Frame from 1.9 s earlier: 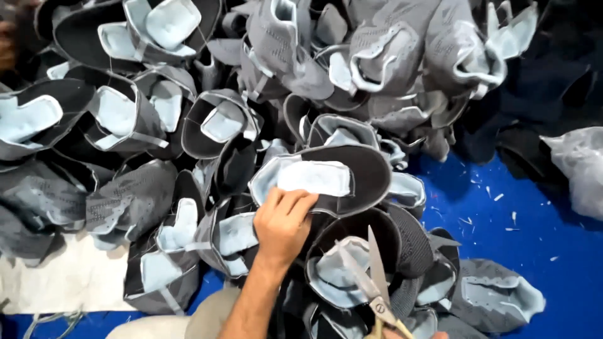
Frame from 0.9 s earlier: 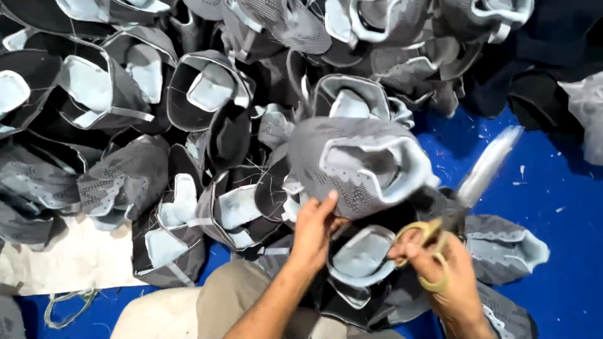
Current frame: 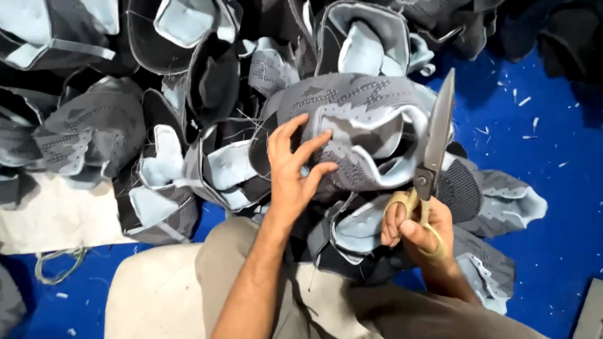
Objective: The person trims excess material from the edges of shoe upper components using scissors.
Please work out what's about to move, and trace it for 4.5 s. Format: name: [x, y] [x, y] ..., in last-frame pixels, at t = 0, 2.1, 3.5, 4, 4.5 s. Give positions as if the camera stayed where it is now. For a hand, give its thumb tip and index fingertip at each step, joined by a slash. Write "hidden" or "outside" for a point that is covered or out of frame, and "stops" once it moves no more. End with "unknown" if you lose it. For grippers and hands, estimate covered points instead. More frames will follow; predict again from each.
brass-handled scissors: [424, 181] [445, 61] [461, 72] [467, 60] [432, 92]
grey shoe upper with pale blue lining: [353, 132] [342, 90] hidden hidden hidden
grey shoe upper with pale blue lining: hidden hidden [224, 170] [211, 183] [195, 198]
left hand: [335, 164]/[326, 132] [214, 152]/[202, 139] [219, 180]/[210, 169] unknown
right hand: [405, 223]/[398, 221] [431, 86]/[414, 93] [442, 95]/[433, 94] [435, 87]/[426, 86] [409, 120]/[397, 123]

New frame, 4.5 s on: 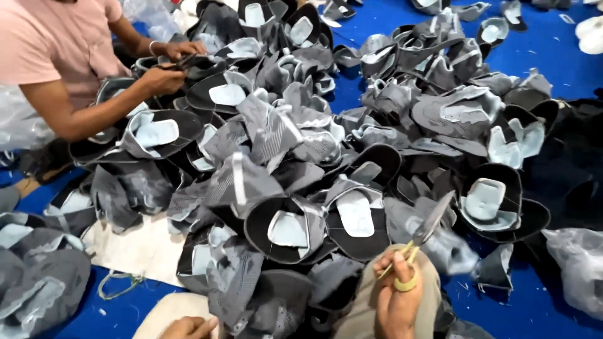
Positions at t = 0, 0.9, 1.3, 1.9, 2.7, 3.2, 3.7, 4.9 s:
brass-handled scissors: [416, 243] [328, 250] [322, 249] [323, 271] [341, 256] [332, 282] [329, 271] [309, 236]
grey shoe upper with pale blue lining: hidden [315, 210] [244, 162] [289, 143] [351, 198] [350, 198] [342, 189] [343, 199]
left hand: [214, 320]/[204, 338] [293, 232]/[289, 204] [240, 201]/[238, 196] [296, 174]/[293, 185] [298, 225]/[304, 198] [313, 224]/[327, 192] [303, 198]/[303, 184] [302, 193]/[299, 194]
right hand: [401, 256]/[394, 258] [327, 269]/[321, 271] [314, 278]/[311, 289] [326, 306]/[317, 306] [341, 283]/[338, 299] [321, 313]/[321, 323] [351, 285]/[330, 312] [338, 244]/[319, 260]

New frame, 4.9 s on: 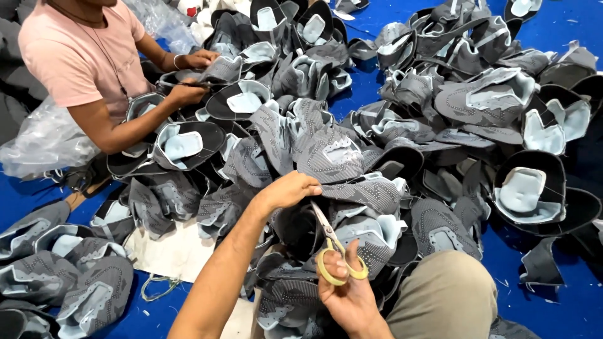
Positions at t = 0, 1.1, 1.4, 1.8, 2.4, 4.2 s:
brass-handled scissors: [330, 235] [308, 236] [311, 243] [341, 232] [336, 261] hidden
grey shoe upper with pale blue lining: [363, 194] [362, 193] [362, 193] [360, 192] [359, 189] [371, 185]
left hand: [320, 191]/[317, 191] [326, 189]/[321, 186] [324, 185]/[318, 184] [319, 183]/[314, 185] [318, 182]/[312, 187] [325, 167]/[312, 180]
right hand: [361, 243]/[342, 259] [334, 238]/[303, 262] [339, 247]/[321, 267] [370, 243]/[332, 259] [375, 277]/[341, 304] unknown

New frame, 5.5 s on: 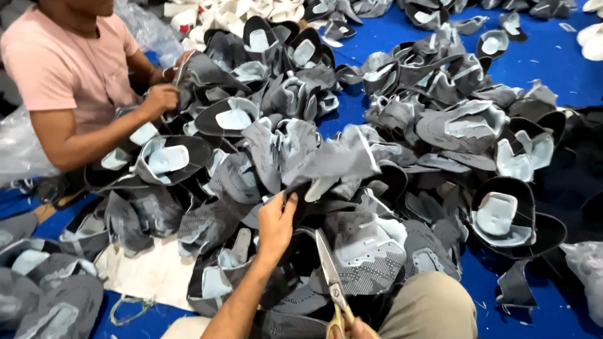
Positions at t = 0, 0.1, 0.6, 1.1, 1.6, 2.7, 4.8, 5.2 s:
brass-handled scissors: [336, 294] [342, 286] [335, 246] [321, 239] [314, 250] [335, 294] [330, 273] [398, 306]
grey shoe upper with pale blue lining: [332, 165] [322, 158] [278, 167] [241, 203] [246, 265] [354, 290] [325, 184] [327, 209]
left hand: [295, 194]/[291, 199] [289, 193]/[288, 196] [264, 212]/[265, 218] [239, 238]/[244, 239] [253, 262]/[253, 253] [324, 327]/[323, 304] [298, 220]/[284, 212] [297, 229]/[283, 210]
right hand: [362, 300]/[340, 323] [369, 302]/[341, 325] [356, 248]/[332, 277] [329, 242]/[330, 268] [321, 271]/[340, 267] [349, 308]/[328, 335] [360, 284]/[335, 307] [390, 338]/[375, 336]

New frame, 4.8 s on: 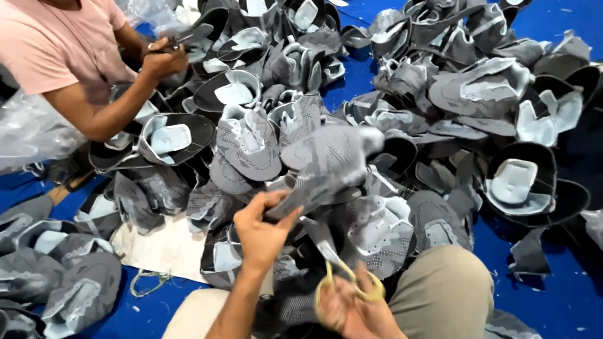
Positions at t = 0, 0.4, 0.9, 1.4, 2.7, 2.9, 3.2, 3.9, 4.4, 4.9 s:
brass-handled scissors: [332, 258] [400, 288] [382, 298] [362, 292] [351, 280] [366, 285] [372, 287] [368, 291] [359, 295] [356, 293]
grey shoe upper with pale blue lining: [325, 169] [328, 194] [339, 221] stops
left hand: [298, 206]/[282, 199] [298, 214]/[283, 195] [317, 248]/[308, 220] [322, 232]/[319, 228] [295, 222]/[293, 220] [319, 229]/[310, 214] [299, 222]/[298, 224] [309, 236]/[307, 234] [322, 249]/[317, 244] [319, 244]/[313, 240]
right hand: [362, 268]/[337, 291] [392, 318]/[378, 317] [378, 321]/[376, 326] [388, 305]/[374, 334] [382, 304]/[365, 319] [397, 314]/[367, 322] [400, 313]/[373, 327] [397, 318]/[375, 331] [385, 321]/[374, 338] [382, 316]/[372, 336]

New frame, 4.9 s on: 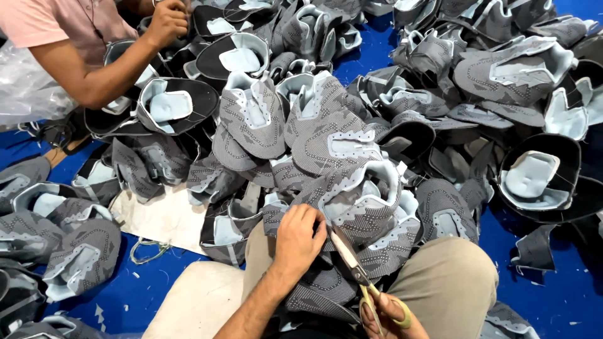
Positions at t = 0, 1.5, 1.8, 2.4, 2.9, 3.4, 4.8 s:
brass-handled scissors: [358, 273] [418, 279] [386, 282] [376, 298] [371, 286] [371, 279] [371, 274]
grey shoe upper with pale blue lining: [344, 203] [373, 188] [366, 215] [362, 215] stops
left hand: [323, 224]/[318, 220] [327, 242]/[351, 229] [341, 265]/[344, 253] [346, 221]/[344, 219] [338, 211]/[335, 209] [330, 218]/[328, 208] [321, 214]/[322, 205]
right hand: [382, 297]/[371, 315] [409, 323]/[386, 315] [394, 322]/[379, 322] [404, 322]/[376, 332] [408, 308]/[375, 314] [406, 301]/[377, 314] [406, 293]/[378, 309]

